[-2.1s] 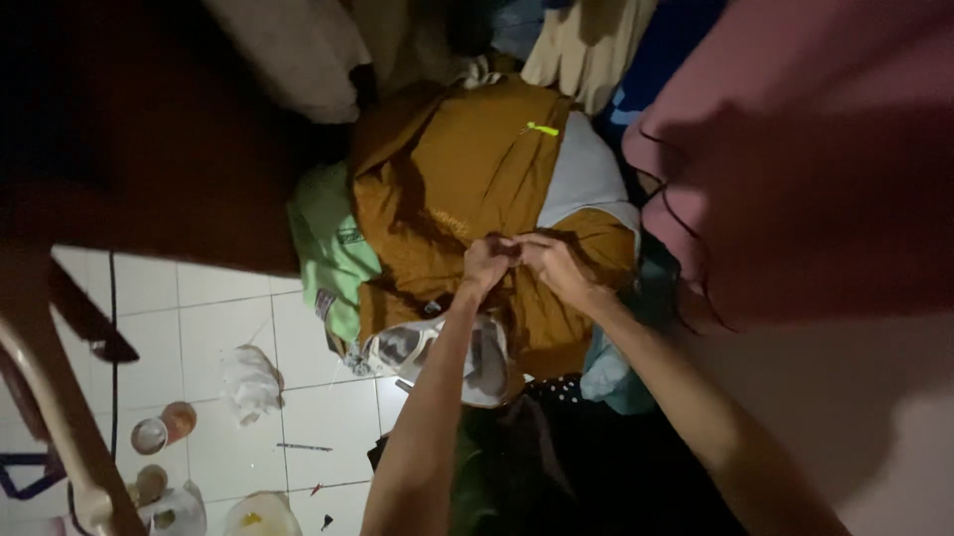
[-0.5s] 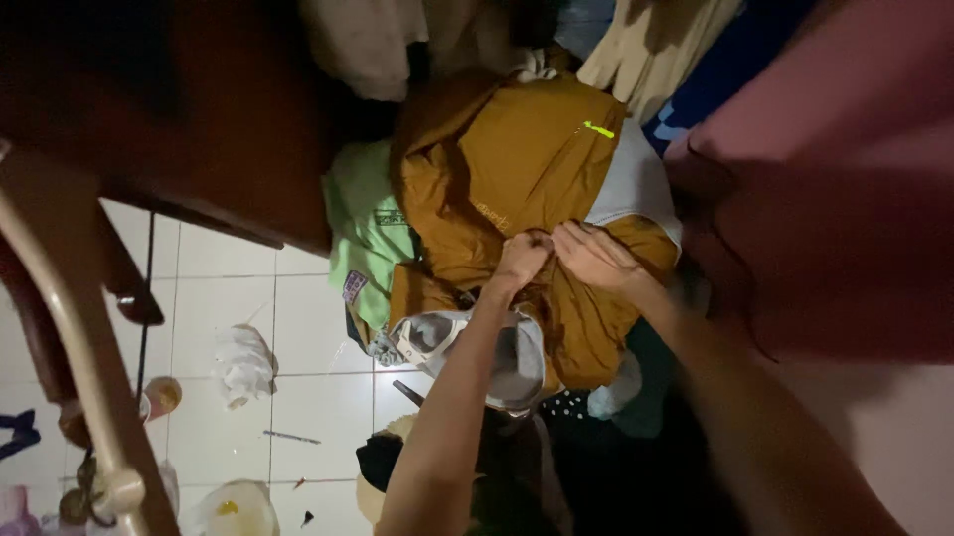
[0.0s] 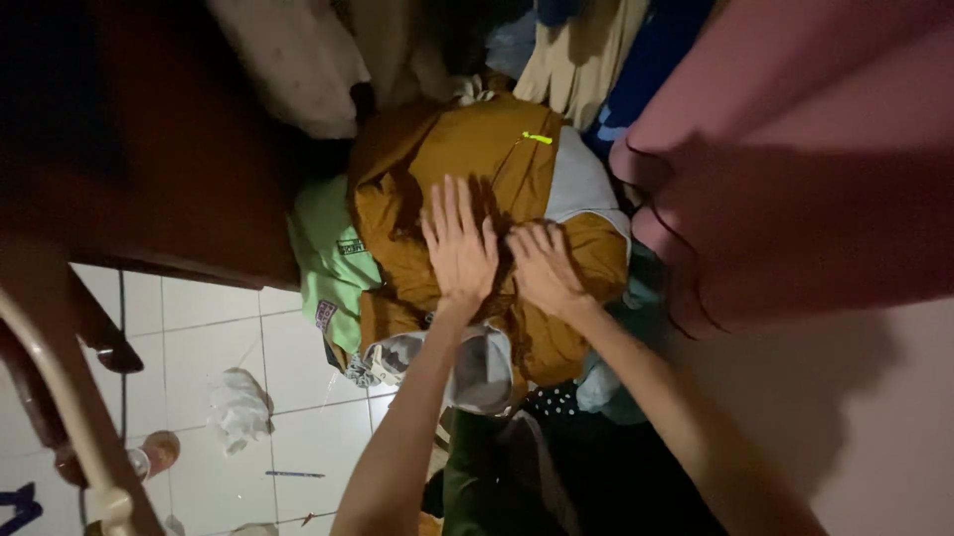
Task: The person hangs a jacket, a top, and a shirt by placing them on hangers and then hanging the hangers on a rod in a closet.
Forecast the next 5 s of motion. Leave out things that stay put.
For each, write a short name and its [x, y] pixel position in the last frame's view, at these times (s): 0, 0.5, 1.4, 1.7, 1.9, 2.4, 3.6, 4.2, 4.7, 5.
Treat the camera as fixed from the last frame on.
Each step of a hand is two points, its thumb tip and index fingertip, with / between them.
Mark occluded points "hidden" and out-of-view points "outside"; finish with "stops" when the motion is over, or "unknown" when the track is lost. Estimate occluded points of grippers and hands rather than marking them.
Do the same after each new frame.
mustard hooded jacket: [489, 238] [501, 220] [552, 240] [669, 236] outside hidden hidden hidden outside outside
white plastic hanger: [405, 351] [441, 345] [525, 328] outside hidden hidden hidden hidden hidden hidden
left hand: [490, 221]/[464, 181] [487, 223]/[471, 168] [523, 203]/[520, 117] outside unknown
right hand: [515, 272]/[513, 243] [461, 364]/[450, 336] [553, 336]/[545, 316] [846, 185]/[852, 153] unknown

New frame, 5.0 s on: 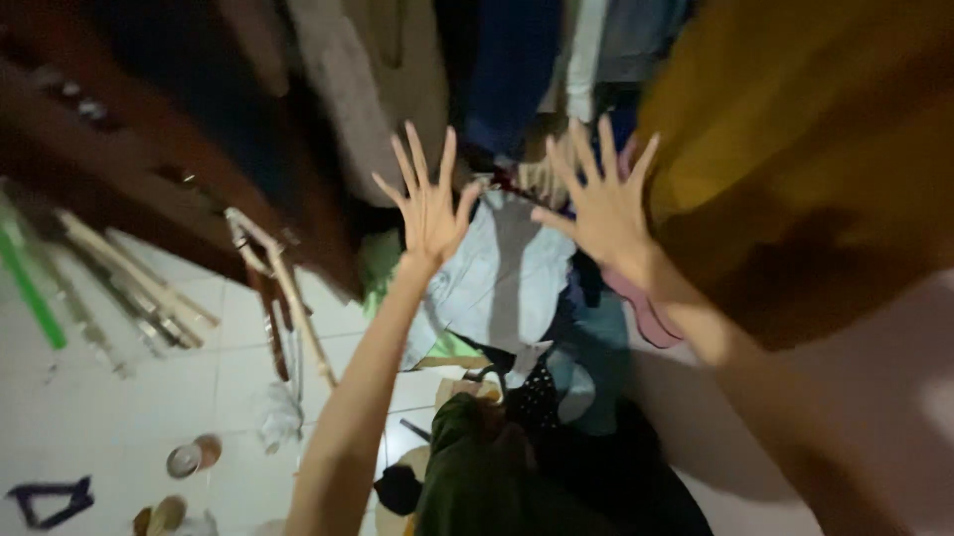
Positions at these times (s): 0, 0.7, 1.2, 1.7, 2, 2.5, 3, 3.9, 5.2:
light blue sleeveless top: [499, 275] [499, 275] [499, 275] [491, 265] [472, 223] [472, 197] [474, 264] [451, 274] [451, 274]
left hand: [482, 186]/[451, 133] [424, 387]/[412, 366] [421, 368]/[418, 344] [426, 320]/[408, 313] [394, 195]/[377, 195] [319, 76]/[223, 24] [391, 214]/[353, 197] [202, 258]/[192, 255] [106, 279]/[106, 280]
right hand: [536, 216]/[553, 143] [497, 350]/[502, 331] [513, 384]/[513, 379] [545, 321]/[549, 303] [513, 194]/[523, 164] [505, 79]/[512, 46] [493, 216]/[494, 202] [396, 268]/[385, 245] [241, 315]/[229, 297]

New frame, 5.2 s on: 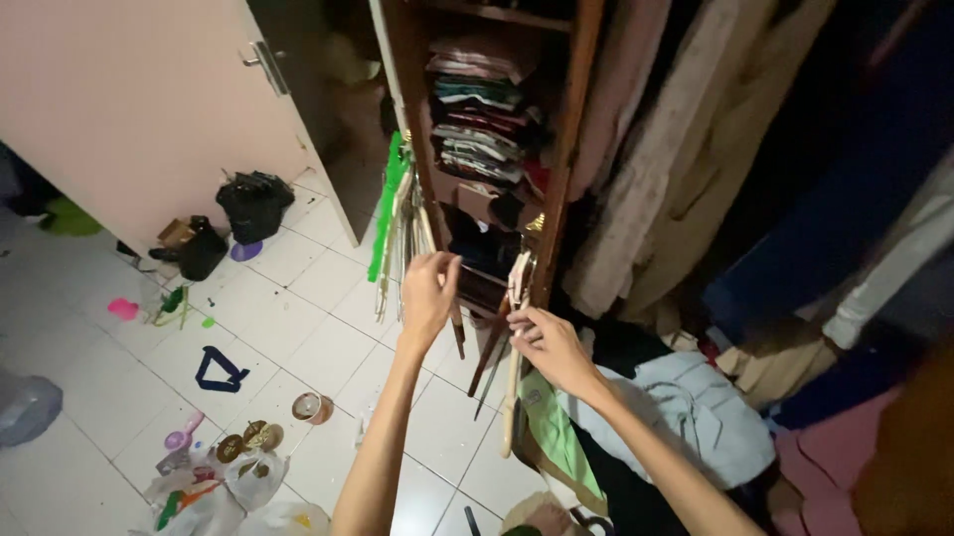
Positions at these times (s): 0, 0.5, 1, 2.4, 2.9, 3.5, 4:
thin wire hanger: hidden hidden [416, 261] [446, 236] [448, 233] [433, 228] [430, 244]
bunch of assorted hangers with a green one: [405, 231] [408, 232] [396, 233] [410, 247] [401, 246] [396, 250] [395, 242]
left hand: [458, 262]/[454, 262] [417, 289]/[413, 289] [408, 275]/[418, 275] [411, 196]/[416, 195] [414, 194]/[407, 187] [411, 203]/[384, 166] [410, 203]/[386, 158]
right hand: [512, 338]/[511, 319] [427, 299]/[437, 296] [420, 273]/[429, 280] [456, 249]/[459, 260] [457, 242]/[464, 250] [440, 241]/[445, 250] [443, 264]/[446, 272]

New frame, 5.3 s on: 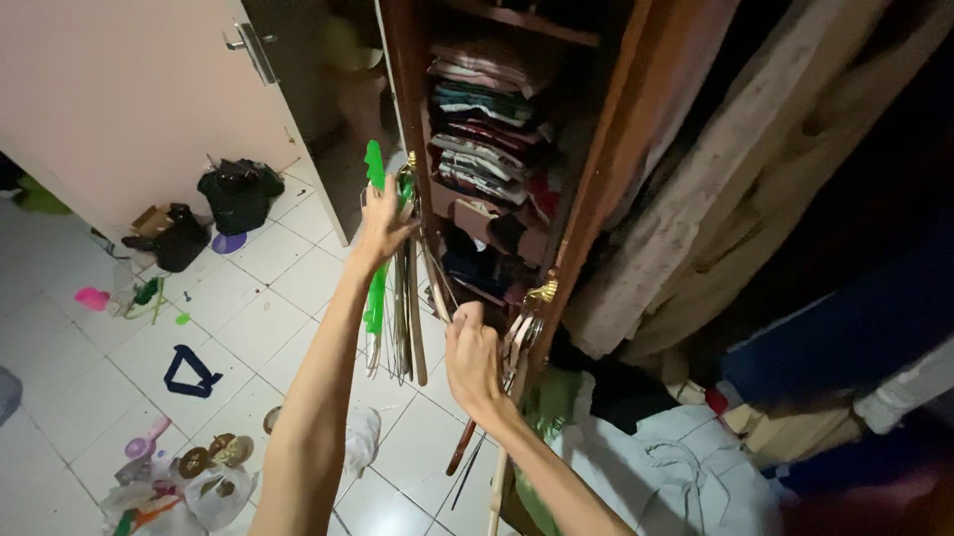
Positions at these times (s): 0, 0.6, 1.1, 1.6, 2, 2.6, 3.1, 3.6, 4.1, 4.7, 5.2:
light blue sleeveless top: [678, 473] [678, 473] [678, 473] [678, 473] [678, 473] [678, 473] [678, 473] [697, 480] [698, 457] [736, 475] outside
thin wire hanger: [444, 283] [447, 276] [441, 276] [446, 284] [469, 380] outside outside outside [730, 474] [810, 484] outside
bunch of assorted hangers with a green one: [392, 268] [382, 270] [388, 267] [390, 274] [392, 271] [426, 267] stops
left hand: [418, 223]/[389, 171] [408, 220]/[390, 165] [409, 215]/[398, 167] [410, 216]/[402, 186] [408, 213]/[392, 174] [447, 260]/[435, 240] outside/[740, 514] [630, 426]/[612, 388] [643, 403]/[622, 385] [713, 402]/[710, 401] outside
right hand: [460, 316]/[457, 327] [463, 302]/[464, 312] [461, 307]/[462, 317] [463, 313]/[464, 326] [466, 408]/[468, 414] outside outside outside [719, 507]/[717, 494] [847, 521]/[828, 510] outside

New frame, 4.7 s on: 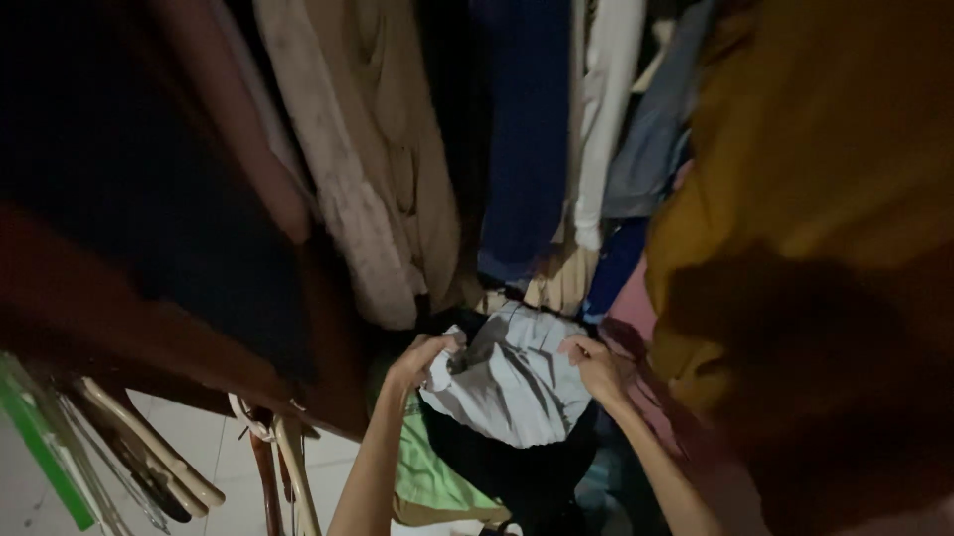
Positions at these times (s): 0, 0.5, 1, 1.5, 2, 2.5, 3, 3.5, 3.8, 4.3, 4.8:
light blue sleeveless top: [510, 375] [597, 341] [635, 419] [702, 527] outside [489, 423] [549, 388] [599, 375] [604, 404] [592, 402] [630, 377]
thin wire hanger: [544, 342] [683, 334] outside outside [754, 229] [615, 258] [584, 177] [566, 151] [593, 168] [573, 143] [564, 164]
left hand: [452, 341]/[457, 339] [530, 240]/[528, 203] [609, 112]/[615, 69] [819, 259]/[761, 93] [441, 290]/[410, 267] [392, 277]/[324, 269] [337, 259]/[286, 249] [319, 226]/[299, 205] [333, 234]/[297, 202] [294, 233]/[261, 220] [310, 231]/[279, 231]
right hand: [574, 348]/[563, 350] [730, 304]/[709, 325] outside outside [799, 380]/[855, 359] [513, 345]/[502, 345] [676, 229]/[673, 230] [921, 210]/[892, 162] outside/[912, 147] outside/[953, 120] outside

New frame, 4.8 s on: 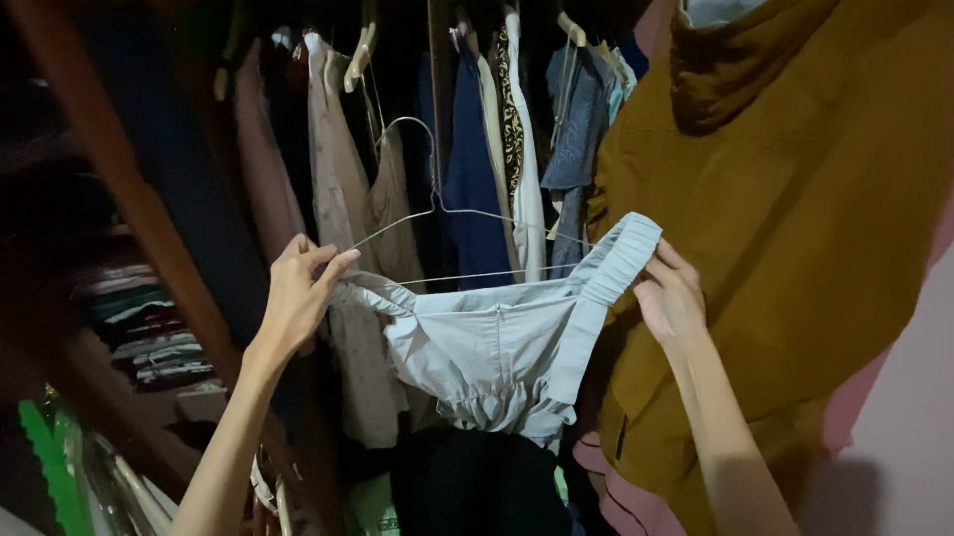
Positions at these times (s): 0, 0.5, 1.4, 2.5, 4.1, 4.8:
light blue sleeveless top: [495, 354] [490, 368] [635, 210] [718, 168] [433, 221] [402, 195]
thin wire hanger: [444, 241] [461, 226] outside outside [412, 21] hidden
left hand: [353, 255]/[338, 264] [359, 226]/[354, 225] outside [688, 282]/[707, 194] [483, 392]/[464, 337] [347, 166]/[291, 112]
right hand: [641, 251]/[632, 227] [619, 274]/[623, 247] outside outside outside outside

